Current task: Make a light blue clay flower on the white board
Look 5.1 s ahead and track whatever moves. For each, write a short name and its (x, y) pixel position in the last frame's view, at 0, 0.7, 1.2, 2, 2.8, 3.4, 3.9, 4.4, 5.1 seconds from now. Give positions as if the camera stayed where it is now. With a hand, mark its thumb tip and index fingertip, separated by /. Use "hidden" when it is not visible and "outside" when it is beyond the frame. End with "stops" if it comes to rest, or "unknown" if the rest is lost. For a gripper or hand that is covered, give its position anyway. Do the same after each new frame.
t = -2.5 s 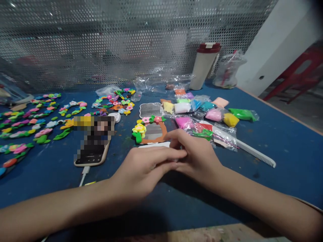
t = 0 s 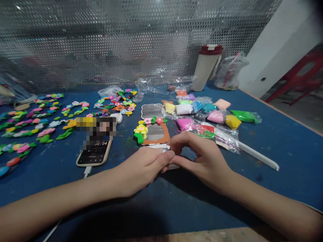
light blue clay piece: (166, 151) (170, 145) (171, 139) (169, 141) (170, 143) (172, 143) (169, 142) (171, 144) (172, 150)
left hand: (174, 150)/(162, 176) (175, 149)/(167, 156) (168, 143)/(167, 140) (170, 143)/(169, 143) (173, 149)/(172, 147) (174, 152)/(174, 155) (174, 150)/(174, 152) (171, 142)/(169, 147) (173, 154)/(171, 168)
right hand: (168, 156)/(171, 154) (172, 149)/(172, 152) (176, 140)/(178, 135) (172, 144)/(173, 144) (174, 145)/(171, 135) (174, 140)/(176, 133) (171, 142)/(170, 130) (172, 148)/(160, 141) (172, 140)/(178, 152)

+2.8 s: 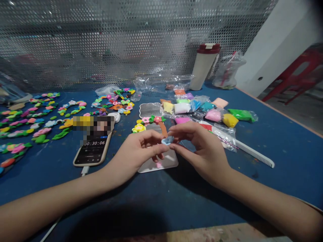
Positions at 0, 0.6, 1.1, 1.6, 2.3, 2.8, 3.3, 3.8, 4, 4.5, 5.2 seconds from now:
light blue clay piece: (167, 141) (169, 142) (167, 140) (168, 142) (170, 149) (167, 142) (165, 142) (169, 142) (162, 147) (166, 147) (162, 148)
left hand: (171, 147)/(170, 146) (172, 151)/(172, 153) (172, 149)/(172, 151) (168, 141)/(167, 146) (171, 152)/(169, 166) (173, 151)/(173, 153) (171, 144)/(170, 149) (175, 150)/(180, 148) (169, 138)/(165, 156) (172, 151)/(172, 152) (169, 147)/(168, 163)
right hand: (171, 144)/(168, 134) (171, 138)/(174, 131) (169, 140)/(168, 128) (169, 146)/(158, 139) (169, 139)/(176, 151) (168, 146)/(157, 130) (169, 150)/(155, 131) (179, 125)/(177, 133) (175, 132)/(178, 128) (174, 140)/(179, 133) (177, 130)/(179, 135)

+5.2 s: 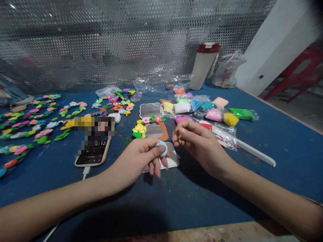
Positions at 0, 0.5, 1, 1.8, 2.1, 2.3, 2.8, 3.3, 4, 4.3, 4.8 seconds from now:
light blue clay piece: (163, 148) (170, 149) (158, 139) (154, 137) (164, 144) (164, 142) (165, 139) (166, 142) (168, 140) (168, 140) (169, 144)
left hand: (169, 147)/(168, 163) (174, 149)/(176, 155) (165, 144)/(172, 138) (158, 129)/(174, 136) (176, 141)/(175, 167) (162, 131)/(174, 157) (165, 140)/(164, 148) (169, 140)/(162, 154) (172, 150)/(162, 158) (163, 135)/(164, 139) (168, 140)/(162, 150)
right hand: (177, 130)/(179, 135) (180, 124)/(180, 131) (179, 126)/(180, 134) (172, 135)/(174, 133) (163, 149)/(163, 141) (168, 142)/(169, 141) (168, 139)/(169, 142) (169, 138)/(169, 149) (166, 150)/(165, 151) (173, 140)/(170, 141) (167, 147)/(169, 144)

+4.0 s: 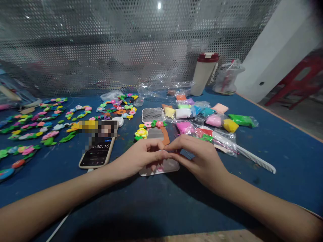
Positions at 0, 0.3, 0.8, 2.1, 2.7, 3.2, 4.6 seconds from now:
light blue clay piece: (169, 145) (170, 144) (171, 148) hidden (168, 145) (166, 150) (152, 142)
left hand: (173, 154)/(164, 161) (164, 139)/(165, 144) (170, 144)/(164, 154) (157, 129)/(157, 142) (167, 146)/(164, 151) (169, 150)/(165, 150) (158, 135)/(159, 146)
right hand: (167, 154)/(167, 155) (174, 144)/(172, 146) (169, 151)/(170, 148) (171, 141)/(171, 142) (171, 144)/(171, 145) (168, 155)/(167, 145) (184, 108)/(187, 102)

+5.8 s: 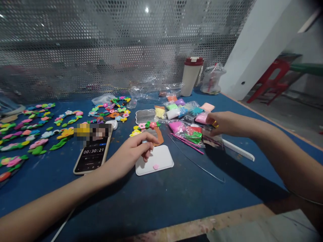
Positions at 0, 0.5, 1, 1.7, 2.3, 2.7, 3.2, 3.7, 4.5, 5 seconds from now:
clear bag with pale pink clay: (212, 139) (177, 126) (152, 129) (142, 123) (155, 139) (155, 135) (155, 142) (158, 142) (163, 141) (157, 133)
small bag of dark green clay: (193, 135) (166, 132) (154, 136) (166, 113) (178, 119) stops
left hand: (155, 144)/(158, 145) (160, 142)/(157, 148) (150, 131)/(145, 143) (140, 120)/(133, 131) (151, 137)/(140, 149) (142, 127)/(142, 141) (167, 155)/(157, 156) (159, 151)/(154, 160) (156, 141)/(152, 153) (163, 145)/(161, 155)
right hand: (209, 135)/(208, 128) (187, 120)/(197, 122) (168, 115)/(164, 118) (173, 119)/(166, 123) (170, 126)/(164, 138) (167, 137)/(167, 139) (159, 144)/(164, 149) (162, 146)/(168, 152) (170, 143)/(180, 151) (168, 142)/(156, 142)

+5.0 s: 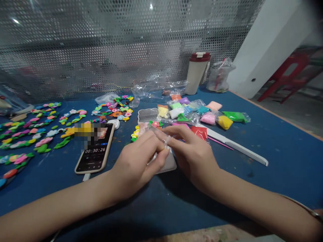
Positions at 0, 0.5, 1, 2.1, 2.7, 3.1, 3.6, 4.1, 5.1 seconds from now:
clear bag with pale pink clay: (155, 136) (167, 136) (165, 143) (159, 148) (158, 154) (160, 149) stops
left hand: (164, 148)/(161, 159) (143, 119)/(143, 126) (157, 141)/(145, 147) (156, 139)/(148, 148) (149, 138)/(135, 156) (148, 135)/(154, 133) (150, 137)/(143, 146) (149, 139)/(146, 147) (147, 135)/(146, 144)
right hand: (169, 145)/(156, 144) (168, 137)/(158, 126) (164, 145)/(154, 135) (161, 147)/(151, 146) (160, 154)/(143, 146) (162, 149)/(147, 144) (161, 148)/(148, 146) (162, 147)/(148, 142) (164, 150)/(147, 141)

